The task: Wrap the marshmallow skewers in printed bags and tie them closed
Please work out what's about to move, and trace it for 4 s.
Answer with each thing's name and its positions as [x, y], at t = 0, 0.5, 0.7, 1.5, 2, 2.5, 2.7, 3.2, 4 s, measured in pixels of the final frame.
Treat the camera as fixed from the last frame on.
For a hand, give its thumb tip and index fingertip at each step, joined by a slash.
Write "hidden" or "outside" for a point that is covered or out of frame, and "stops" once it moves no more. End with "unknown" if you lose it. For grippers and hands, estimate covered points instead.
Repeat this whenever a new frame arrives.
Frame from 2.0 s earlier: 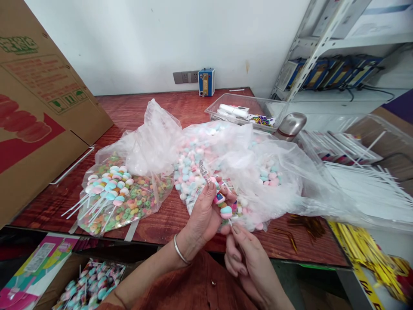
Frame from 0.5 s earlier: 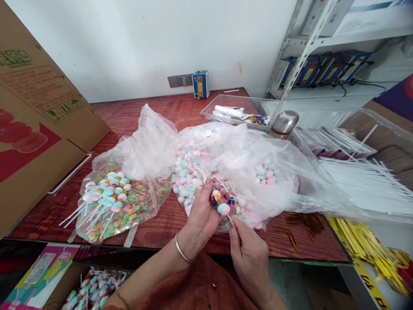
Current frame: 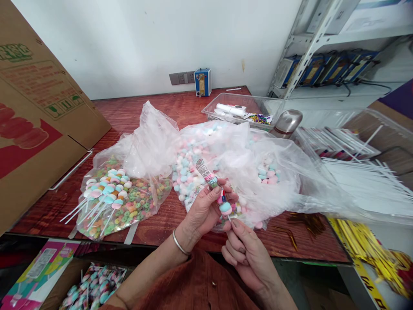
pastel marshmallow skewer: [223, 203] [224, 203] [224, 201] [224, 203] [219, 201] [220, 195] [221, 192] [218, 189] [221, 188]
clear printed candy bag: [212, 182] [213, 183] [211, 181] [213, 182] [213, 180] [215, 186] [218, 187] [215, 183] [219, 185]
left hand: [222, 188]/[223, 183] [224, 186]/[229, 193] [221, 186]/[226, 185] [222, 187]/[229, 194] [217, 181]/[225, 191] [217, 182]/[224, 181] [224, 186]/[228, 186] [230, 195]/[232, 194] [225, 195]/[232, 195]
right hand: [234, 219]/[225, 228] [233, 220]/[228, 220] [234, 217]/[226, 222] [230, 222]/[227, 227] [226, 223]/[219, 225] [232, 218]/[224, 217] [229, 216]/[221, 211] [229, 214]/[222, 206] [231, 213]/[225, 220]

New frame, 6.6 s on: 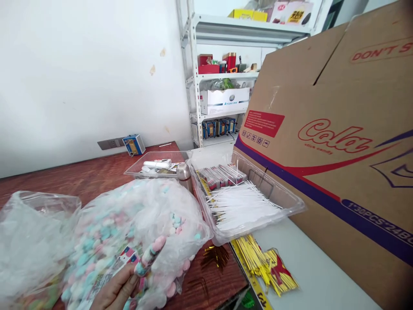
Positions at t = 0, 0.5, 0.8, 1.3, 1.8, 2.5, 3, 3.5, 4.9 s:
pastel marshmallow skewer: hidden [139, 262] [104, 277] [62, 298] [73, 301] [85, 289] [104, 280] [122, 271] hidden
clear printed candy bag: hidden [139, 262] [104, 277] [66, 292] [75, 296] [87, 286] [106, 276] [123, 267] hidden
gold twist tie: [202, 282] [202, 282] [202, 282] [202, 282] [203, 286] hidden hidden [212, 263] hidden

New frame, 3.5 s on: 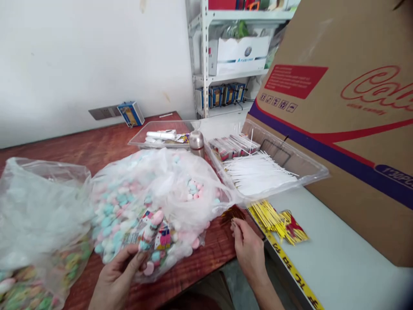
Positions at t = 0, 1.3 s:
left hand: [145, 256]/[142, 257] [121, 288]/[129, 275]
right hand: [235, 226]/[231, 222] [135, 279]/[138, 275]

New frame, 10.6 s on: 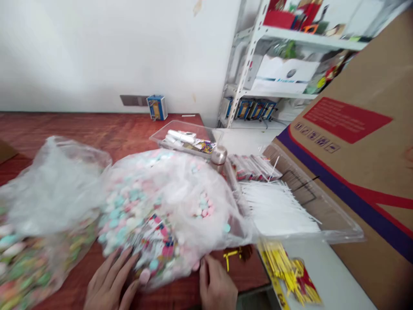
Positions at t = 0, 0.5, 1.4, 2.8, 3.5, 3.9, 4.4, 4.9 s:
clear printed candy bag: hidden hidden hidden hidden hidden [150, 238] [131, 254] [150, 258]
gold twist tie: [231, 253] [232, 257] [229, 255] [226, 260] stops
left hand: [134, 277]/[141, 254] [146, 301]/[156, 285] [191, 288]/[199, 287] [204, 262]/[208, 265] [135, 289]/[145, 289] [131, 289]/[133, 299] [140, 246]/[153, 237] [154, 256]/[154, 248]
right hand: [206, 263]/[201, 257] [227, 269]/[227, 265] [233, 262]/[230, 259] [226, 269]/[221, 270] [173, 270]/[174, 258] [166, 240]/[164, 241] [157, 254]/[145, 254] [169, 262]/[170, 272]

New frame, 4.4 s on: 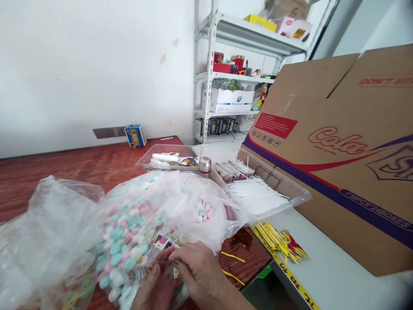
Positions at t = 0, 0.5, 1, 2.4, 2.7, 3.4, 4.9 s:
clear printed candy bag: [152, 270] [170, 271] [170, 276] [160, 283] outside outside outside
left hand: [159, 259]/[166, 250] [174, 265]/[169, 263] [173, 270]/[170, 269] [158, 274]/[160, 271] unknown
right hand: [177, 260]/[166, 264] [188, 267]/[191, 277] [187, 272]/[190, 281] [178, 286]/[171, 292] [149, 307]/outside outside unknown

